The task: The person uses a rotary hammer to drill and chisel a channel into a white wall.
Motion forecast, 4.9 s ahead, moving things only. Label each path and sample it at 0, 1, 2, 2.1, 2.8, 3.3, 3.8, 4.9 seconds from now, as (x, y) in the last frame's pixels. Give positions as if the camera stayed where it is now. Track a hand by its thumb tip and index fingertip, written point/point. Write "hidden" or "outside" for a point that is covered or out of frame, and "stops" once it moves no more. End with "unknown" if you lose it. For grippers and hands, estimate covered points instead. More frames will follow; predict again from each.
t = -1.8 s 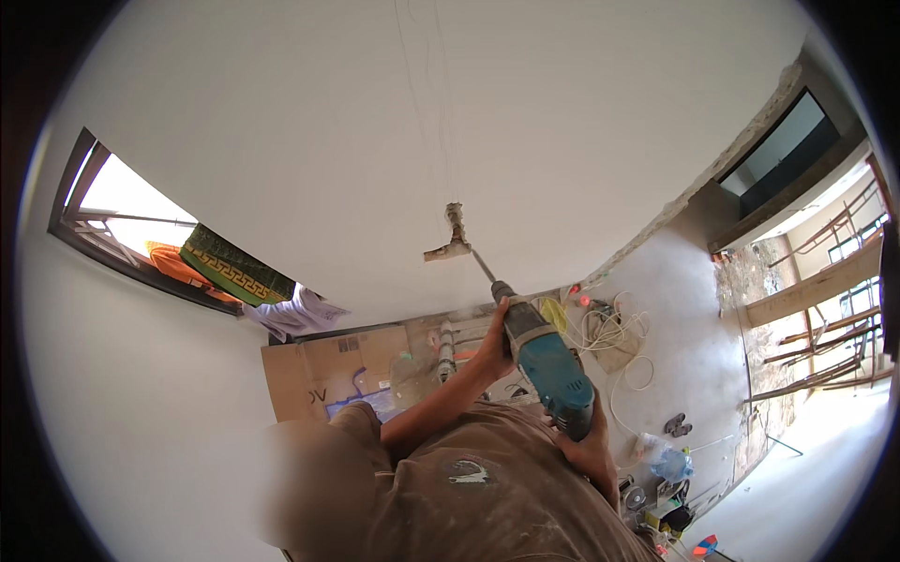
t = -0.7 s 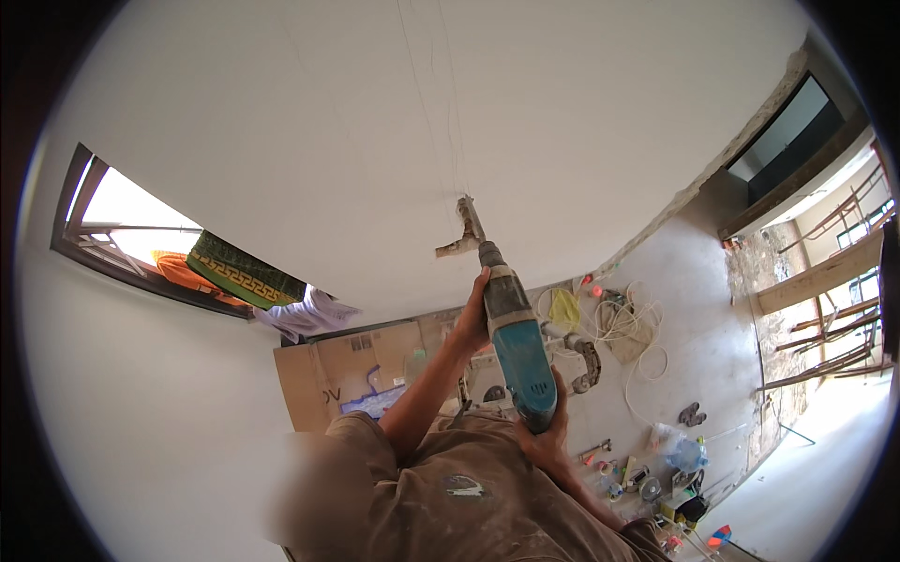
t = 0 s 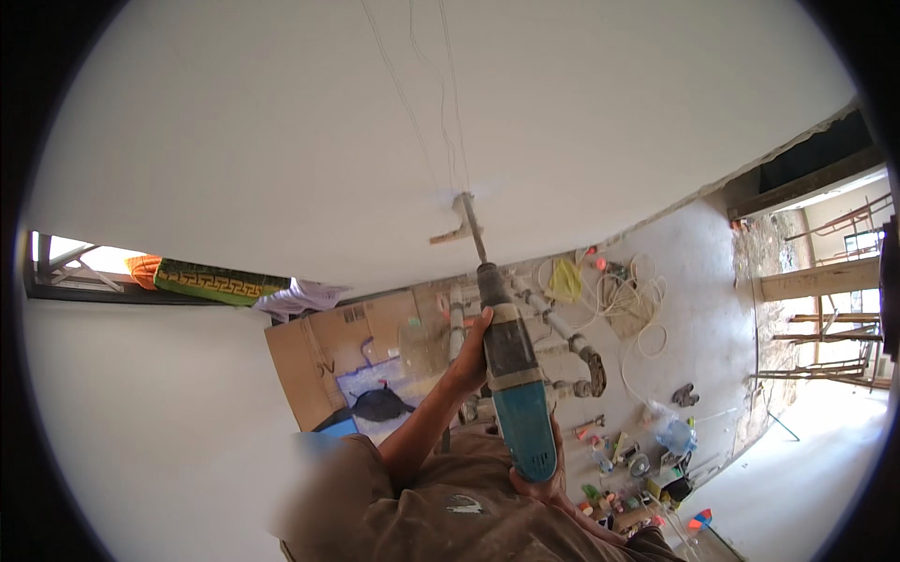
teal and black rotary hammer: (515, 374) (533, 381) (545, 369) (548, 362) (560, 332) (556, 379) (546, 383) (540, 386)
left hand: (482, 313)/(518, 318) (504, 315)/(536, 324) (510, 299)/(543, 310) (512, 292)/(543, 301) (513, 262)/(542, 271) (513, 306)/(545, 310) (502, 308)/(535, 315) (498, 317)/(534, 323)
right hand: (514, 471)/(555, 417) (532, 469)/(565, 421) (549, 460)/(583, 402) (555, 457)/(586, 396) (574, 433)/(595, 371) (565, 479)/(593, 414) (549, 482)/(586, 421) (551, 482)/(578, 422)

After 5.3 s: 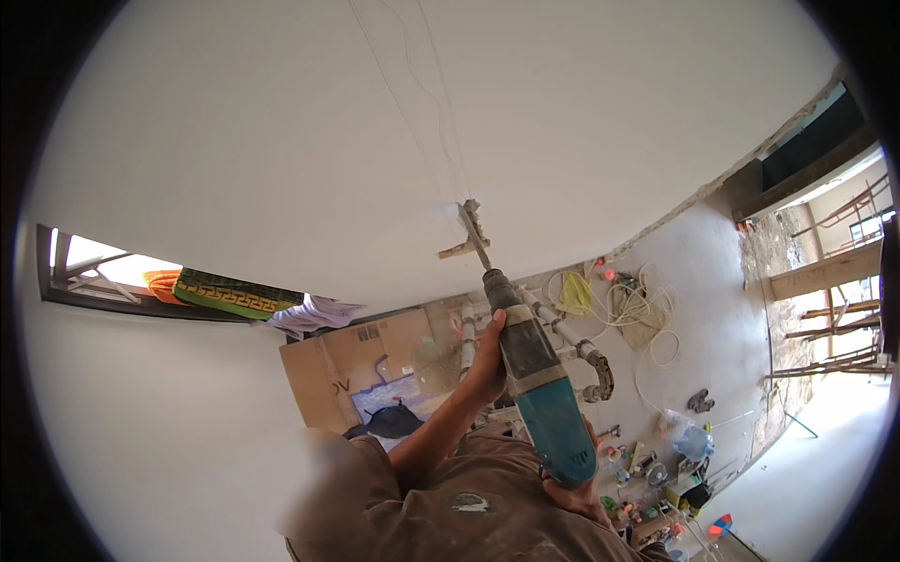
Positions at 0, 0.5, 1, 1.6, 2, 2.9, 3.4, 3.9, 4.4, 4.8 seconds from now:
teal and black rotary hammer: (539, 377) (533, 352) (555, 379) (559, 378) (559, 365) (529, 384) (555, 369) (538, 334) (570, 379) (557, 372)
left hand: (495, 307)/(528, 319) (491, 283)/(524, 295) (511, 313)/(544, 319) (512, 304)/(548, 316) (513, 293)/(549, 303) (482, 306)/(523, 312) (507, 299)/(536, 305) (487, 265)/(526, 275) (522, 307)/(554, 312) (509, 300)/(546, 309)
right hand: (547, 479)/(574, 421) (544, 453)/(576, 394) (565, 480)/(594, 418) (561, 481)/(600, 424) (572, 453)/(610, 398) (540, 478)/(577, 422) (566, 470)/(588, 418) (557, 442)/(588, 371) (583, 478)/(608, 414) (569, 482)/(600, 417)

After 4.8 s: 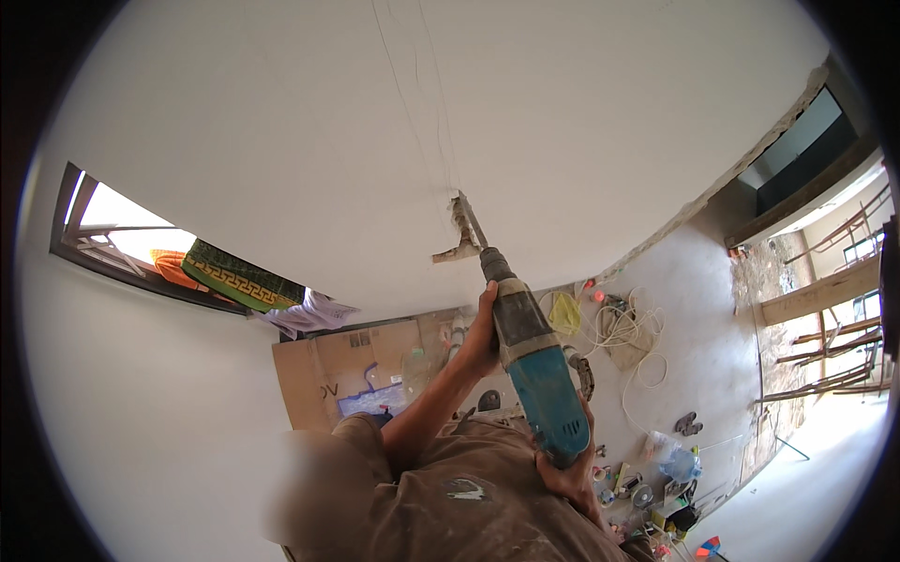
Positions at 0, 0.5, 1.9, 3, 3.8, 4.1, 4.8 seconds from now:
teal and black rotary hammer: (533, 351) (537, 354) (518, 368) (521, 341) (519, 323) (538, 356) (519, 351)
left hand: (491, 283)/(525, 297) (492, 285)/(526, 298) (474, 298)/(511, 307) (475, 279)/(514, 288) (476, 256)/(511, 269) (494, 293)/(527, 306) (479, 297)/(510, 308)
right hand: (543, 460)/(574, 398) (539, 470)/(591, 406) (529, 465)/(560, 405) (541, 437)/(567, 368) (537, 410)/(558, 351) (555, 425)/(574, 368) (542, 412)/(561, 362)

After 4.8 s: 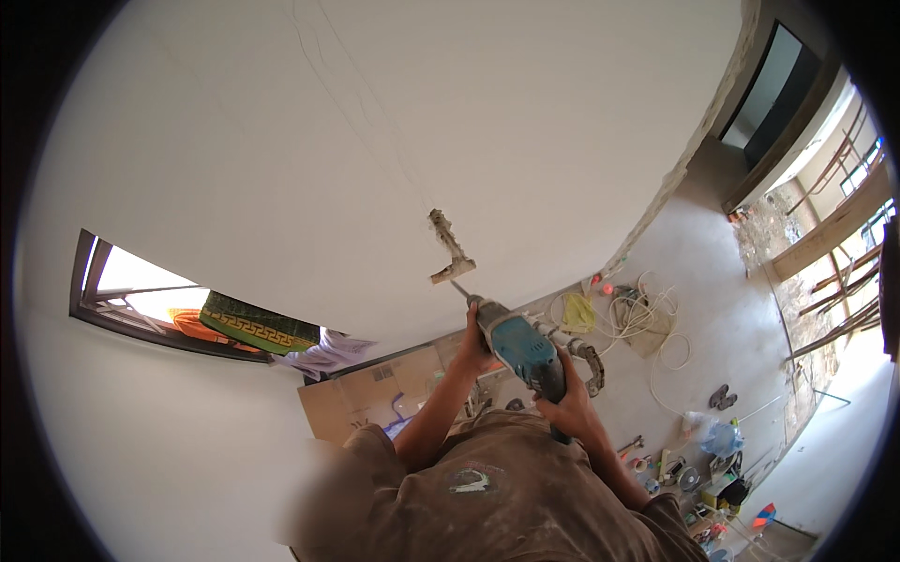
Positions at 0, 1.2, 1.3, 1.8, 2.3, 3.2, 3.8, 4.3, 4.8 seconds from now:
teal and black rotary hammer: (516, 343) (498, 355) (495, 357) (488, 353) (517, 308) (510, 341) (498, 310) (528, 364) (499, 329)
left hand: (472, 300)/(505, 306) (456, 293)/(498, 302) (451, 298)/(498, 308) (445, 295)/(490, 306) (458, 247)/(501, 251) (460, 281)/(496, 287) (446, 257)/(488, 260) (475, 296)/(515, 300) (446, 269)/(487, 271)
right hand: (543, 396)/(555, 344) (513, 448)/(542, 392) (506, 454)/(538, 396) (494, 449)/(531, 392) (540, 396)/(564, 327) (533, 437)/(559, 370) (522, 403)/(545, 328) (543, 452)/(571, 386) (525, 424)/(544, 351)

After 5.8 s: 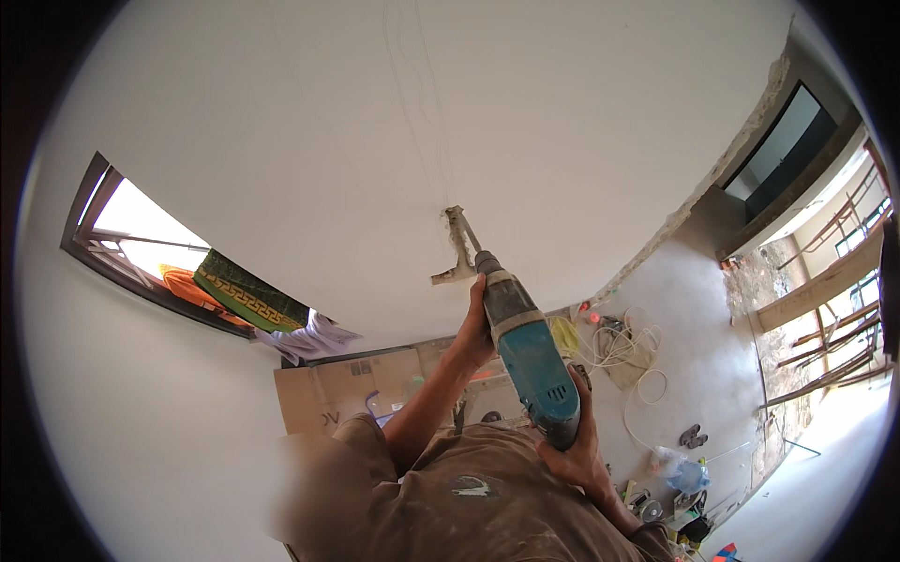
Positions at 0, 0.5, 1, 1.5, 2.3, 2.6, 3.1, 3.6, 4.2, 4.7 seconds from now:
teal and black rotary hammer: (525, 340) (523, 287) (528, 360) (473, 331) (491, 335) (488, 326) (511, 365) (514, 438) (513, 436) (519, 442)
left hand: (476, 276)/(515, 285) (465, 233)/(505, 239) (485, 291)/(517, 302) (446, 269)/(484, 283) (457, 276)/(494, 288) (455, 273)/(491, 284) (474, 308)/(508, 320) (473, 387)/(504, 400) (469, 386)/(499, 400) (477, 397)/(502, 409)
right hand: (544, 439)/(569, 370) (549, 365)/(563, 290) (541, 442)/(568, 380) (486, 412)/(508, 351) (507, 416)/(531, 354) (502, 411)/(522, 350) (530, 447)/(549, 383) (548, 487)/(547, 435) stops

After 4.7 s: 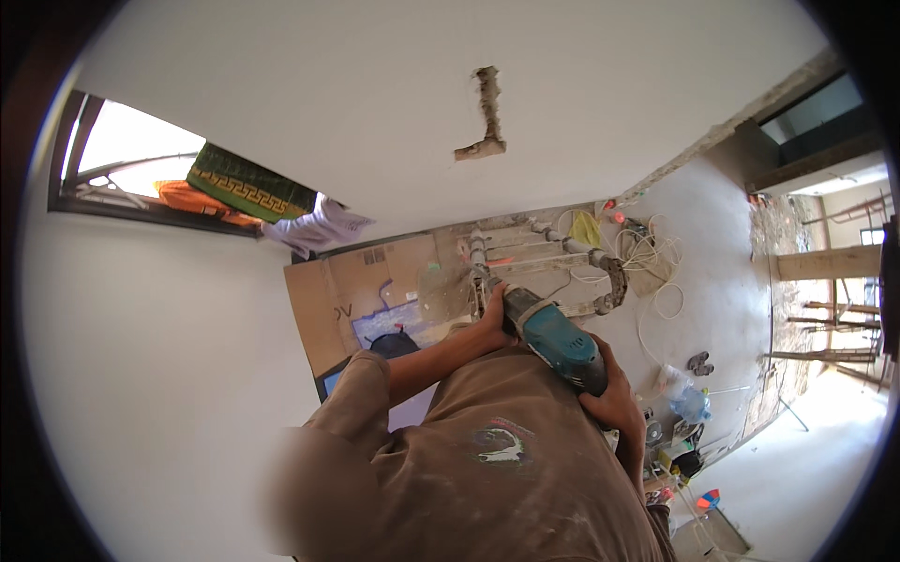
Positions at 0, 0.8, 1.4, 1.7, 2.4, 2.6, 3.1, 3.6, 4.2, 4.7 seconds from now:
teal and black rotary hammer: (551, 334) (560, 332) (558, 321) (558, 320) (557, 324) (555, 322) (551, 323) (543, 322) stops

